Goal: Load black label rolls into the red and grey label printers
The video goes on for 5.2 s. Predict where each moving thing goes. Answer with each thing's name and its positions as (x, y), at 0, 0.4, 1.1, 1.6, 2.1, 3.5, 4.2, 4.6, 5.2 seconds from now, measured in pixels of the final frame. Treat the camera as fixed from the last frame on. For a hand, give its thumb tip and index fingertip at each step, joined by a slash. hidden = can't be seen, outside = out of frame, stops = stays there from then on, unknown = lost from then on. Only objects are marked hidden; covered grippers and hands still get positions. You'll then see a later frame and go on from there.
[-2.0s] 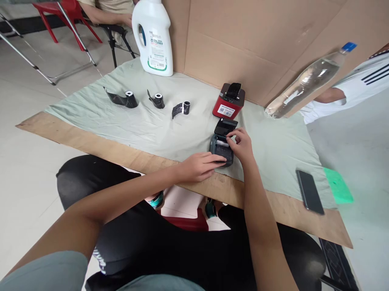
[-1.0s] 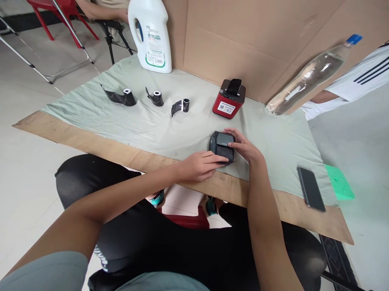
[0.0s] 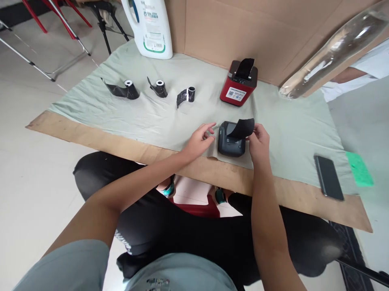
grey label printer: (232, 140) (232, 140) (232, 141) (233, 139) (240, 134) (271, 102) stops
red label printer: (239, 84) (239, 84) (239, 84) (239, 84) (239, 84) (240, 86) (233, 118) (233, 121) (235, 122)
left hand: (213, 137)/(218, 125) (213, 138)/(219, 126) (214, 136)/(219, 124) (214, 147)/(224, 135) (219, 154)/(225, 141) (230, 66)/(234, 65) (219, 120)/(219, 104) (218, 121)/(220, 109) (218, 121)/(219, 120)
right hand: (247, 131)/(246, 128) (251, 134)/(250, 130) (249, 131)/(247, 132) (244, 141)/(243, 133) (231, 141)/(248, 128) (237, 95)/(249, 79) (226, 136)/(244, 114) (225, 138)/(246, 118) (231, 135)/(251, 112)

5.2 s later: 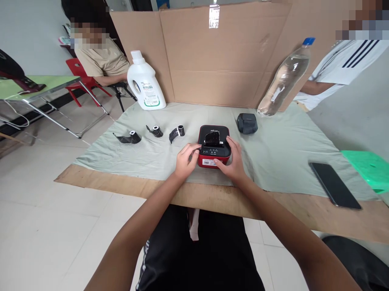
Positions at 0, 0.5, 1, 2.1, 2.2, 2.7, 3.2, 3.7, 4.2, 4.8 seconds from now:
black label roll with long tail: (134, 137) (134, 137) (134, 137) (134, 137) (134, 137) (134, 137) (134, 137) (134, 137) (133, 137) (143, 133)
black label roll: hidden hidden (213, 137) (213, 138) (210, 129) (171, 107) (162, 110) (170, 123) stops
left hand: (198, 150)/(201, 148) (196, 146)/(200, 150) (195, 137)/(199, 140) (212, 142)/(210, 144) (210, 140)/(211, 138) (185, 109)/(185, 107) (164, 115)/(156, 108) (173, 131)/(172, 128) (135, 127)/(141, 125) (143, 134)/(146, 131)
right hand: (215, 159)/(225, 137) (227, 152)/(231, 131) (228, 150)/(225, 135) (228, 150)/(225, 136) stops

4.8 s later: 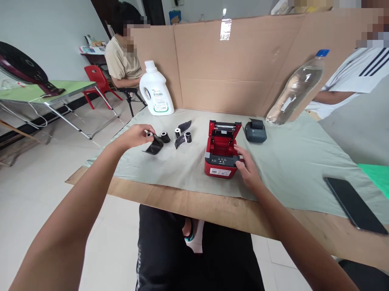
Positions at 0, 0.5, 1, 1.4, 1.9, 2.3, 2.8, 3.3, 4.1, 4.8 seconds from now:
red label printer: (222, 154) (225, 158) (225, 158) (225, 158) (225, 158) (225, 158) (226, 158) (223, 156) (225, 135) (224, 124)
black label roll with long tail: (152, 140) (211, 130) (220, 133) (227, 140) (223, 150) (223, 150) (225, 150) hidden hidden hidden
left hand: (152, 141)/(154, 137) (216, 131)/(207, 133) (211, 144)/(214, 141) (218, 158)/(215, 136) (205, 150)/(209, 146) (219, 158)/(217, 161) (219, 156)/(214, 158) (209, 149)/(212, 132) (214, 129)/(217, 124) (213, 135)/(208, 125)
right hand: (236, 161)/(233, 148) (218, 140)/(216, 139) (224, 128)/(217, 126) (226, 140)/(222, 136) (221, 150)/(219, 149) (221, 150)/(222, 155) (236, 128)/(234, 132) (230, 151)/(230, 136) (224, 147)/(232, 124) (248, 127)/(266, 119)

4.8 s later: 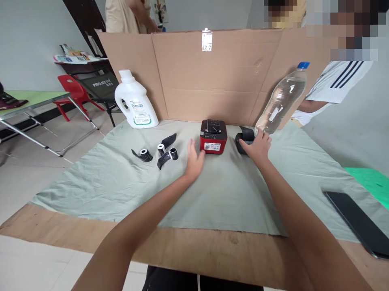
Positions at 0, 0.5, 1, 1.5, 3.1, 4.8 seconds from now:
grey label printer: (244, 143) (240, 169) (220, 191) stops
left hand: (202, 150)/(196, 139) (217, 195)/(216, 178) (207, 185)/(212, 173) (205, 190)/(211, 182) (203, 192)/(211, 185) (187, 173)/(193, 165)
right hand: (240, 140)/(257, 130) (233, 174)/(250, 159) (213, 195)/(231, 173) (210, 201)/(231, 172) (211, 200)/(235, 171) (214, 200)/(236, 170)

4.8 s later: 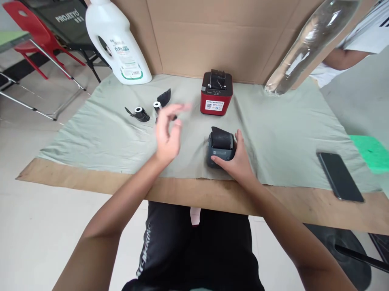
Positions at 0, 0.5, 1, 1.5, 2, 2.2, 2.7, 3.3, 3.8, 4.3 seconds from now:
thin black label roll: hidden hidden hidden (220, 142) (220, 140) (220, 141) (207, 138) (198, 129) (194, 128) (198, 131)
left hand: (187, 127)/(193, 119) (205, 151)/(214, 148) (208, 156)/(219, 148) (208, 161)/(216, 161) (208, 161)/(217, 160) (205, 159)/(212, 160) (199, 139)/(201, 134) (195, 134)/(195, 124) (193, 132)/(193, 124) (198, 137)/(195, 130)
right hand: (213, 157)/(238, 129) (226, 149)/(236, 129) (228, 149)/(227, 132) (232, 117)/(228, 120) (224, 141)/(223, 141) (226, 141)/(224, 142) (213, 142)/(215, 140) (199, 132)/(198, 128) (196, 132)/(194, 127) (196, 124)/(196, 118)

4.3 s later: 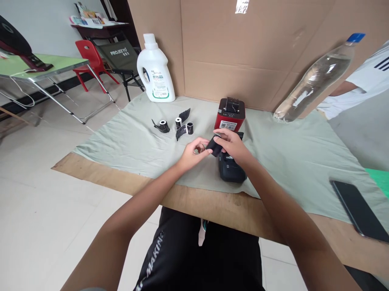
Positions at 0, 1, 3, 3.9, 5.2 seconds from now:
black label roll: (163, 126) (163, 126) (158, 126) (238, 151) hidden
thin black label roll: (214, 145) (213, 147) hidden (170, 118) (170, 118)
left hand: (213, 150)/(210, 144) (214, 158)/(212, 136) unknown
right hand: (213, 139)/(213, 134) (209, 143)/(209, 141) (163, 126)/(162, 126) (239, 155)/(235, 146) (238, 158)/(234, 149)

